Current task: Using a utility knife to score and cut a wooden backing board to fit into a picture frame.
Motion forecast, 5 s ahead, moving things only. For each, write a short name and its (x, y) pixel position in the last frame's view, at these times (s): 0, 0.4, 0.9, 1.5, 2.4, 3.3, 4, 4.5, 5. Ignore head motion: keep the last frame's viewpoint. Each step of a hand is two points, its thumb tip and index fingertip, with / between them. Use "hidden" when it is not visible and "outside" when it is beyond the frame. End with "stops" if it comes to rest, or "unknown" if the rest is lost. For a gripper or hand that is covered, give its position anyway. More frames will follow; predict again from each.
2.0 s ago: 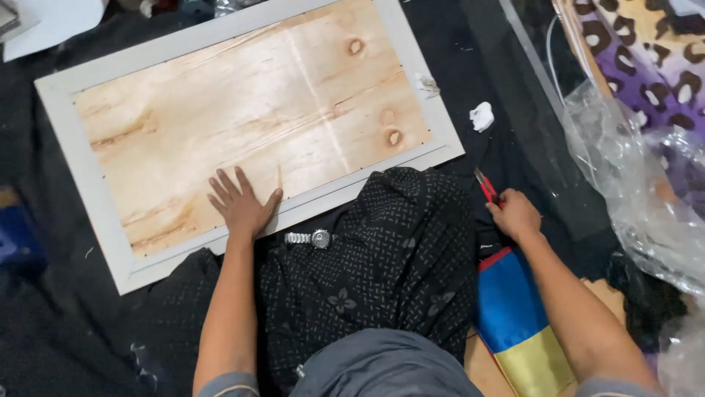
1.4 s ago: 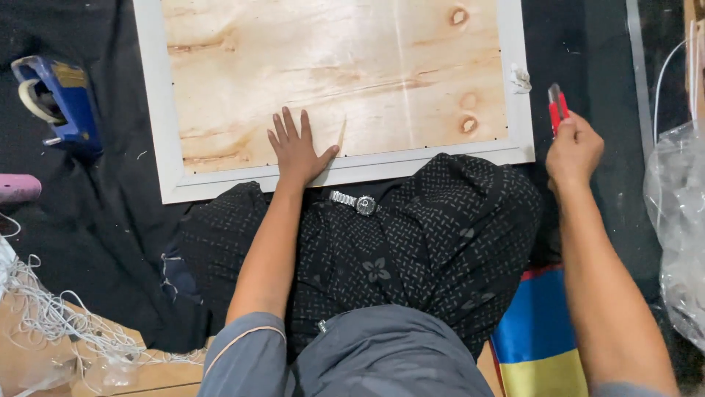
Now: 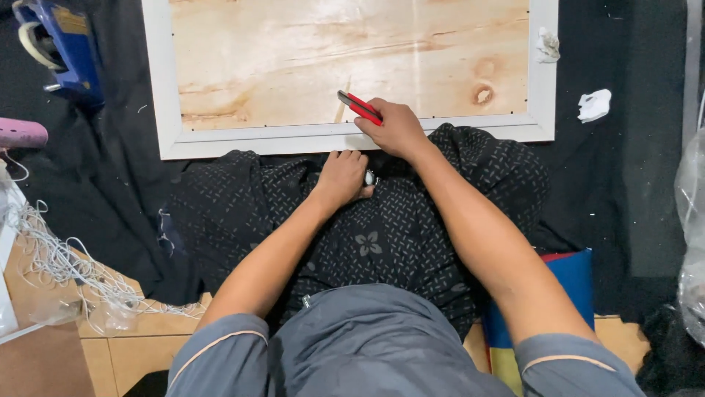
red utility knife: (362, 108) (365, 108) (347, 58) outside outside outside outside outside outside
left hand: (373, 191)/(361, 164) (361, 193)/(361, 162) (311, 67)/(289, 26) (315, 40)/(276, 3) (316, 39)/(276, 3) (317, 37)/outside (315, 34)/outside (315, 34)/outside (343, 57)/(322, 12)
right hand: (358, 123)/(365, 117) (361, 121)/(368, 117) (351, 55)/(346, 60) outside outside outside outside outside outside

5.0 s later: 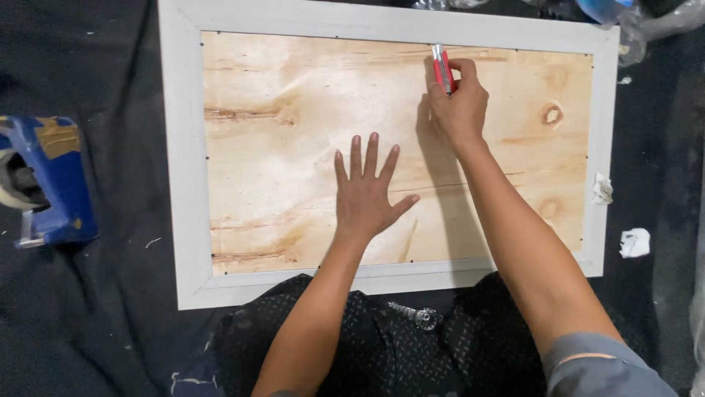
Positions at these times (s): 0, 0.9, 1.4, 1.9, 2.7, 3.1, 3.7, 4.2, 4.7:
red utility knife: (443, 72) (431, 64) (446, 58) (444, 39) (433, 41) (441, 37) (518, 76) (519, 66) (524, 63)
right hand: (429, 66)/(442, 69) (428, 70)/(427, 63) (426, 71)/(438, 73) (435, 53)/(432, 47) (439, 52)/(433, 52) (437, 50)/(437, 51) (515, 80)/(519, 73) (519, 74)/(513, 70) (522, 70)/(525, 65)

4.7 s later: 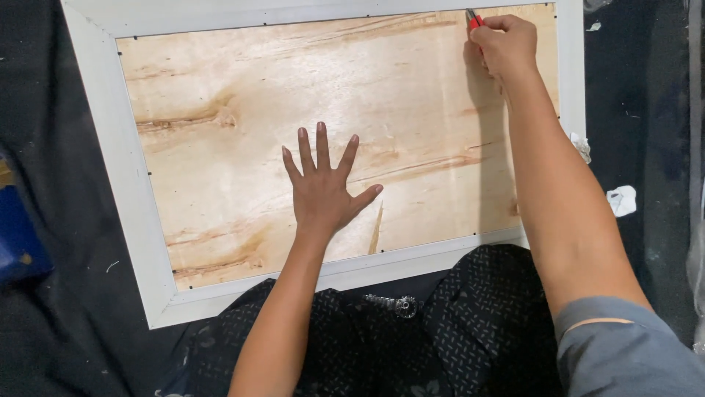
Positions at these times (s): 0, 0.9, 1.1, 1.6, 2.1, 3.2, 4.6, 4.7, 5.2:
red utility knife: (476, 26) (482, 10) (481, 11) (480, 12) (481, 12) (223, 265) (225, 235) (228, 236) (223, 227)
left hand: (381, 188)/(356, 135) (382, 188)/(356, 134) (382, 188)/(356, 134) (382, 188)/(357, 134) (382, 187)/(358, 133) (174, 273)/(131, 261) (189, 253)/(139, 251) (188, 253)/(141, 250) (183, 253)/(118, 250)
right hand: (475, 34)/(477, 28) (473, 14)/(486, 28) (473, 15)/(484, 26) (475, 18)/(478, 18) (481, 21)/(478, 15) (229, 275)/(218, 256) (221, 248)/(224, 226) (226, 248)/(228, 227) (223, 241)/(223, 215)

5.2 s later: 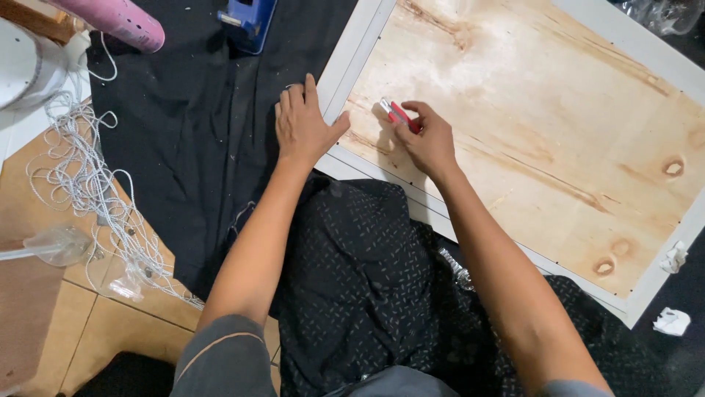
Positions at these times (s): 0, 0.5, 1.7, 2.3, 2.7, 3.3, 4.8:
red utility knife: (400, 116) (401, 54) (426, 71) (439, 50) outside outside outside
left hand: (349, 115)/(309, 77) (379, 64)/(340, 31) (375, 41)/(341, 19) (393, 51)/(340, 9) (463, 92)/(439, 39) (462, 97)/(434, 42) (432, 84)/(431, 73)
right hand: (395, 125)/(403, 107) (401, 64)/(401, 48) (425, 77)/(421, 70) (433, 56)/(442, 44) outside outside outside

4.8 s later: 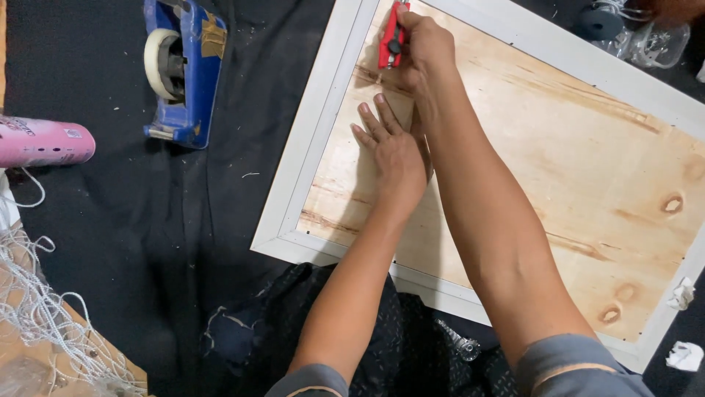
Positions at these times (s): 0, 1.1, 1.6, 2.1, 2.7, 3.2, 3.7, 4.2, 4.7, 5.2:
red utility knife: (393, 35) outside (417, 60) (413, 123) (337, 222) (339, 216) (346, 220) (437, 243) (445, 260) (424, 241)
left hand: (407, 143)/(405, 128) (440, 155)/(421, 99) (440, 161)/(417, 100) (307, 143)/(279, 112) (306, 226)/(271, 187) (322, 272)/(302, 230) (320, 264)/(303, 224) (303, 251)/(310, 224) (303, 260)/(309, 228) (379, 289)/(398, 225)
right hand: (396, 10)/(398, 17) outside/(432, 9) outside/(433, 10) (408, 141)/(413, 108) (336, 229)/(328, 219) (333, 224)/(322, 215) (339, 228)/(317, 221) (423, 249)/(431, 230) (431, 265)/(440, 255) (413, 251)/(416, 240)

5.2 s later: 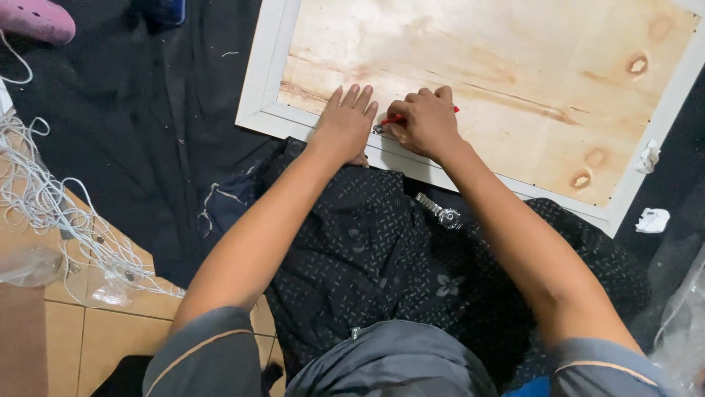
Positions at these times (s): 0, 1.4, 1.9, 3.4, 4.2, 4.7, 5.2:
red utility knife: (401, 119) (530, 161) (513, 156) (490, 149) (579, 167) (563, 175) (551, 172)
left hand: (361, 169)/(375, 105) (373, 163)/(369, 131) (371, 162)/(368, 131) (434, 194)/(457, 140) (439, 200)/(454, 157) (508, 211)/(533, 166) (505, 213)/(525, 169)
right hand: (391, 129)/(393, 120) (518, 164)/(524, 159) (504, 158)/(507, 147) (472, 155)/(474, 158) (562, 169)/(566, 169) (546, 177)/(550, 174) (541, 174)/(539, 181)

